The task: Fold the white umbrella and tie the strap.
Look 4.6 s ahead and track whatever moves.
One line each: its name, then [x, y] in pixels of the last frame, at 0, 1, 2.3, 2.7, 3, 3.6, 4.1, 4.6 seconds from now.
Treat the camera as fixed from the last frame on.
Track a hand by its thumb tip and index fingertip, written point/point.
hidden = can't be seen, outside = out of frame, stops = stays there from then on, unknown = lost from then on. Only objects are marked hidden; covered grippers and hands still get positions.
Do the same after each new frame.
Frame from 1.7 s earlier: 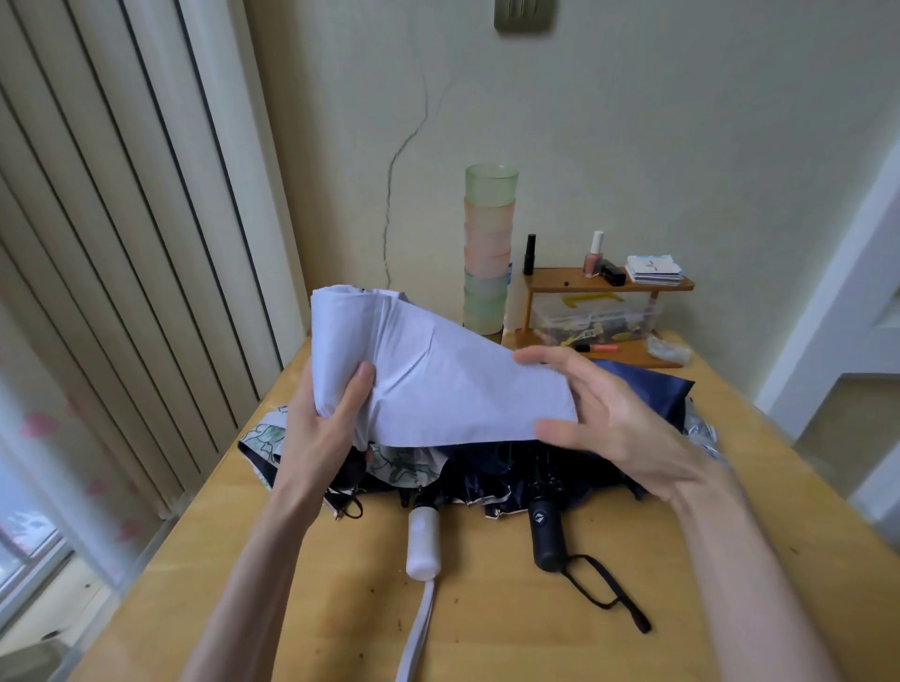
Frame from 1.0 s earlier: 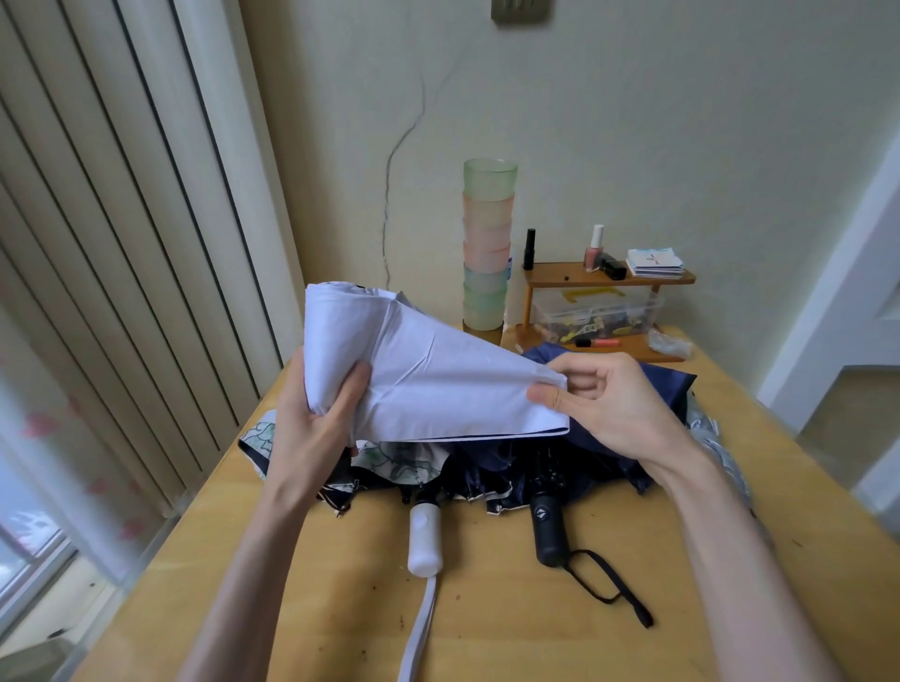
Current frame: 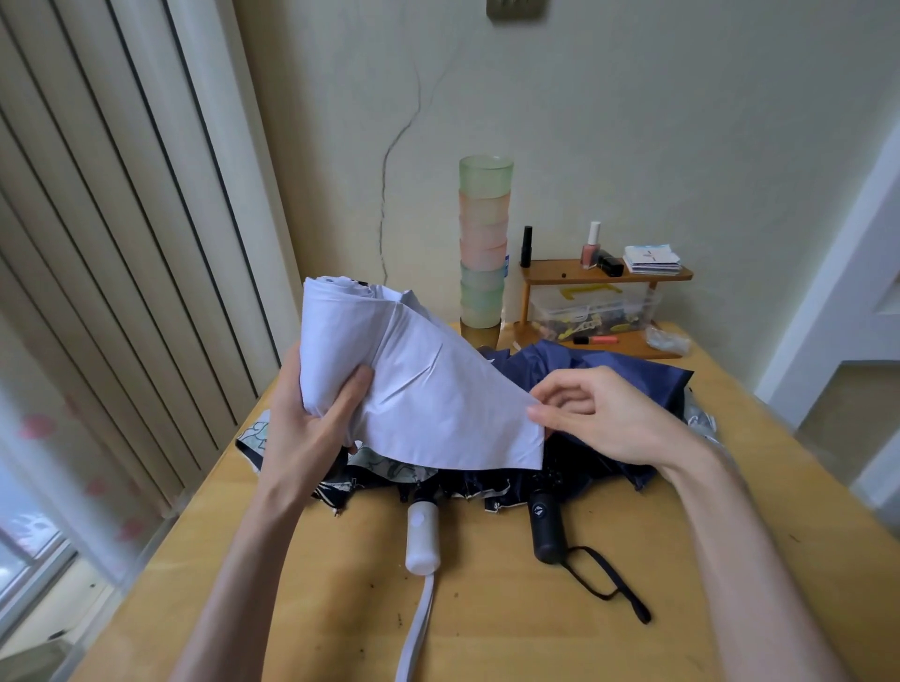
white folding umbrella with black handle: [394, 375] [389, 358] [370, 339] [404, 352] [434, 308] [438, 341] [445, 350] [436, 346]
left hand: [362, 369]/[340, 336] [382, 376]/[341, 349] [436, 393]/[428, 382] [455, 419]/[432, 362] [462, 374]/[329, 286] [475, 391]/[385, 310] [491, 389]/[394, 304] [470, 386]/[373, 309]
right hand: [531, 410]/[529, 410] [546, 356]/[537, 365] [367, 294]/[381, 245] [375, 309]/[394, 295] [420, 251]/[442, 248] [395, 258]/[402, 267] [397, 256]/[388, 258] [406, 253]/[400, 259]

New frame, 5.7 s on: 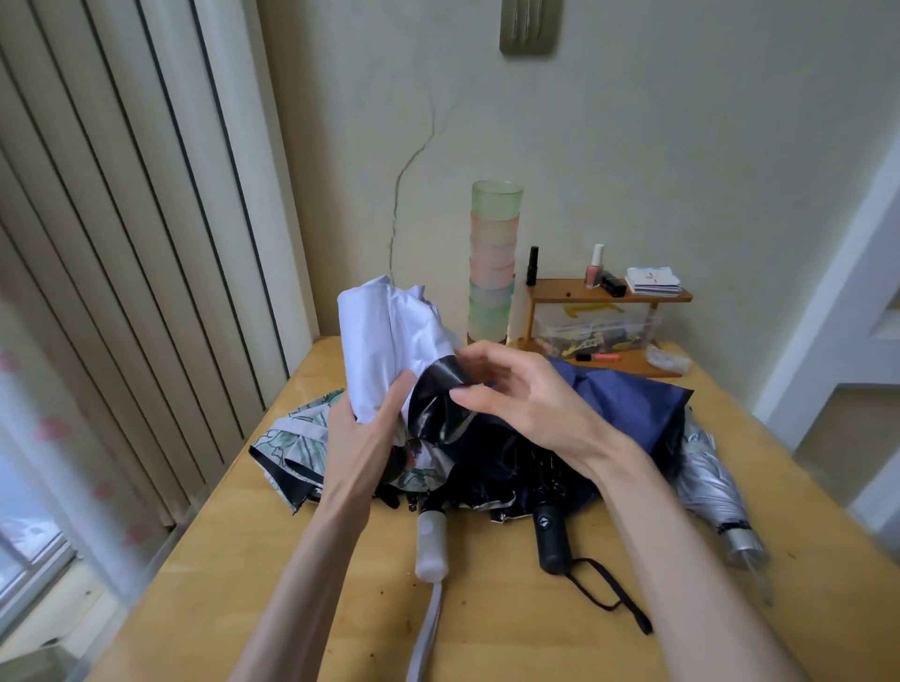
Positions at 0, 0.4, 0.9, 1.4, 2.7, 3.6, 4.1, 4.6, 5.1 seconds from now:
white folding umbrella with black handle: [401, 359] [419, 363] [414, 359] [418, 354] [454, 371] [433, 360] [437, 391] [418, 377] [416, 378]
left hand: [416, 368]/[407, 397] [430, 379]/[422, 383] [418, 372]/[406, 371] [406, 371]/[403, 378] [438, 396]/[422, 402] [416, 383]/[398, 383] [419, 417]/[397, 404] [408, 398]/[378, 389] [397, 399]/[372, 385]
right hand: [454, 395]/[448, 376] [497, 404]/[504, 395] [515, 385]/[541, 367] [576, 356]/[585, 323] [620, 383]/[620, 393] [567, 381]/[583, 342] [513, 418]/[505, 413] [560, 396]/[557, 384] [556, 401]/[540, 399]

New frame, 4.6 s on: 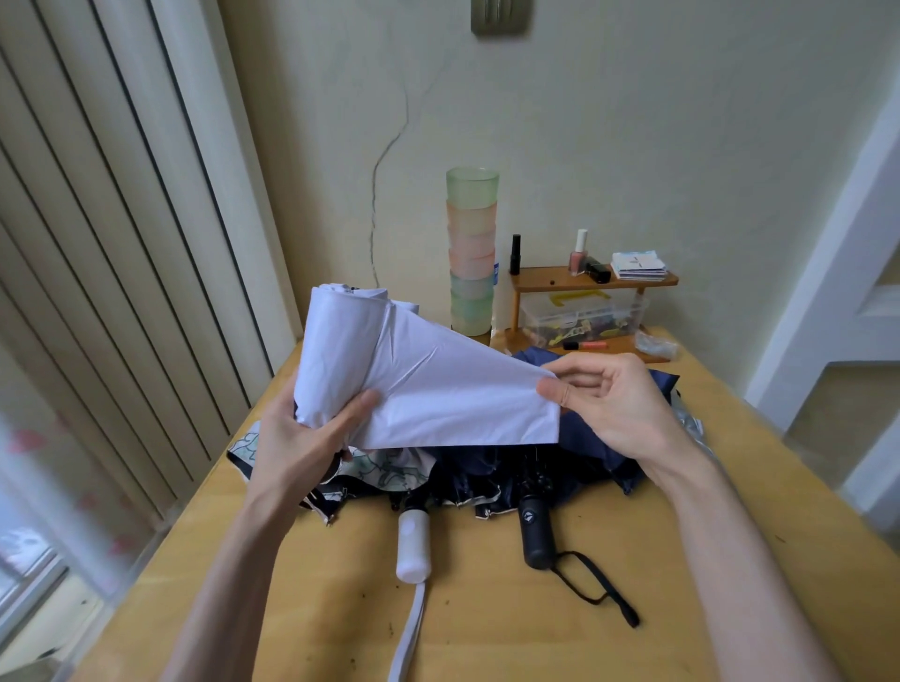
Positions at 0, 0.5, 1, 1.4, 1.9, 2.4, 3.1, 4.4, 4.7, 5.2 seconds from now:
white folding umbrella with black handle: [391, 374] [390, 375] [392, 376] [394, 368] [402, 365] [403, 357] [418, 379] [391, 347] [402, 344] [402, 360]
left hand: [380, 396]/[350, 387] [370, 398]/[345, 384] [373, 399]/[347, 375] [382, 391]/[356, 376] [393, 401]/[359, 368] [386, 388]/[368, 371] [471, 443]/[436, 379] [383, 365]/[402, 384] [401, 372]/[316, 305] [449, 405]/[347, 318]
right hand: [538, 387]/[535, 375] [535, 392]/[519, 391] [536, 397]/[536, 389] [541, 361]/[536, 361] [554, 328]/[539, 341] [556, 336]/[550, 330] [364, 289]/[348, 304] [381, 286]/[419, 310] [397, 267]/[425, 302] [349, 286]/[364, 257]

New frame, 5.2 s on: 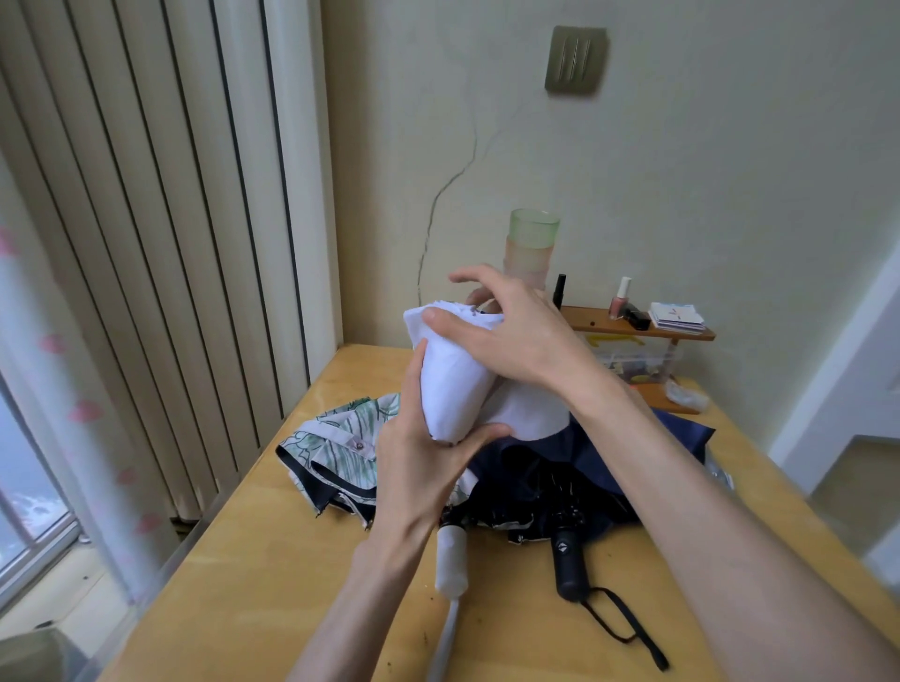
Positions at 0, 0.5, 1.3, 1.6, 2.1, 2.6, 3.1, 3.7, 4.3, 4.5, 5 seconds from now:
white folding umbrella with black handle: [471, 382] [483, 387] [444, 383] [472, 397] [463, 405] [462, 402] [458, 405] [466, 404] [457, 395] [462, 398] [440, 366]
left hand: [508, 429]/[425, 338] [519, 431]/[441, 349] [440, 374]/[435, 413] [475, 412]/[449, 414] [453, 412]/[437, 402] [445, 411]/[426, 394] [436, 415]/[425, 404] [453, 443]/[423, 405] [449, 436]/[427, 399] [454, 419]/[429, 397] [436, 372]/[431, 374]
right hand: [435, 310]/[446, 285] [452, 313]/[466, 315] [487, 375]/[485, 342] [546, 388]/[547, 380] [577, 430]/[588, 450] [588, 440]/[585, 433] [584, 449]/[590, 430] [586, 460]/[590, 423] [600, 405]/[594, 416] [596, 410]/[594, 407] [464, 452]/[481, 423]

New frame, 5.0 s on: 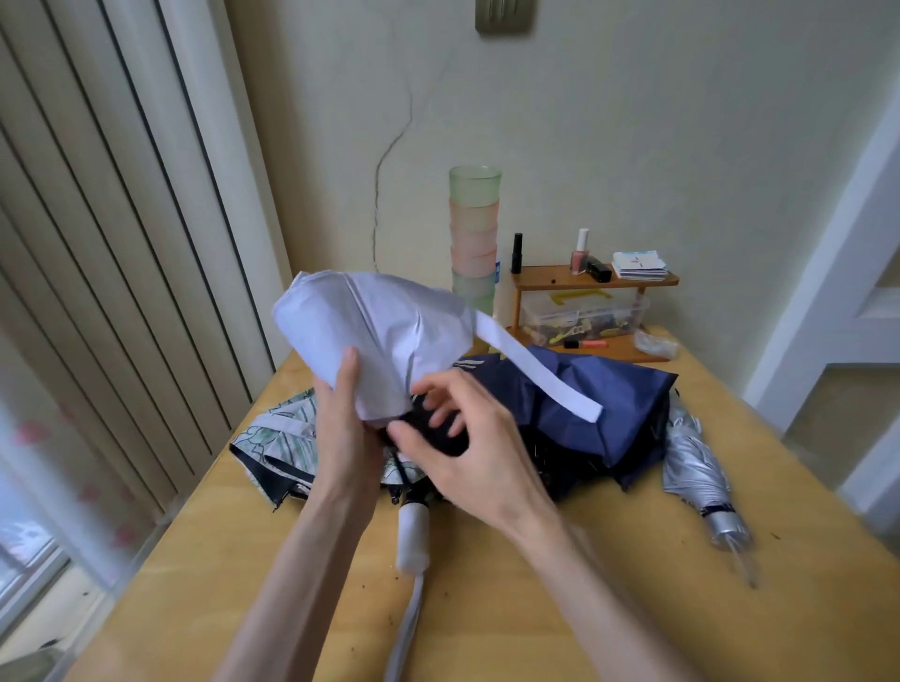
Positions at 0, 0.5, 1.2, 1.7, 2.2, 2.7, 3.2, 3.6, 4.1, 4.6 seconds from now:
white folding umbrella with black handle: [377, 342] [397, 344] [392, 363] [389, 353] [408, 362] [399, 368] [387, 371] [392, 379] [382, 386] [383, 387]
left hand: [367, 348]/[374, 351] [406, 343]/[407, 340] [400, 350]/[388, 338] [405, 353]/[394, 345] [412, 353]/[418, 350] [405, 354]/[413, 351] [389, 350]/[402, 352] [392, 353]/[396, 353] [388, 354]/[404, 354] [380, 348]/[393, 351]
right hand: [404, 429]/[420, 397] [443, 427]/[450, 394] [453, 431]/[448, 410] [444, 412]/[433, 402] [455, 414]/[448, 435] [456, 407]/[448, 441] [448, 413]/[442, 435] [443, 416]/[439, 433] [437, 422]/[426, 439] [443, 420]/[428, 439]

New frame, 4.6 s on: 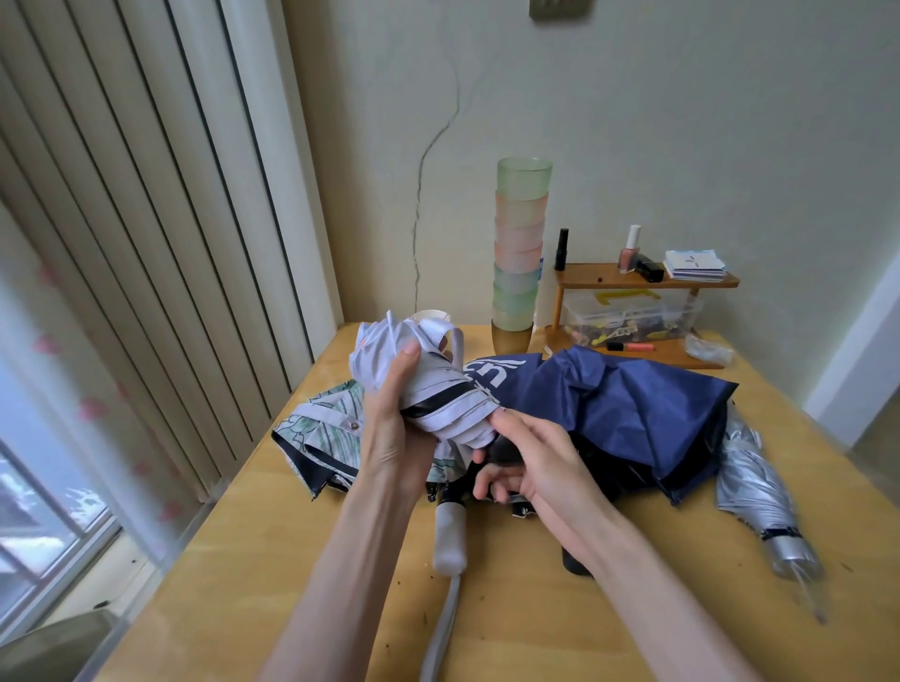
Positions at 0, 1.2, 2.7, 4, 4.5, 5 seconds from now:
white folding umbrella with black handle: [426, 382] [422, 377] [417, 374] [445, 399] [443, 392] [462, 403]
left hand: [426, 342]/[436, 346] [435, 350]/[446, 355] [441, 346]/[429, 345] [480, 399]/[474, 401] [488, 381]/[475, 382] [497, 410]/[493, 384]
right hand: [486, 420]/[469, 438] [470, 419]/[458, 426] [462, 416]/[451, 401] [542, 364]/[533, 378] [489, 370]/[478, 383] [496, 375]/[491, 382]

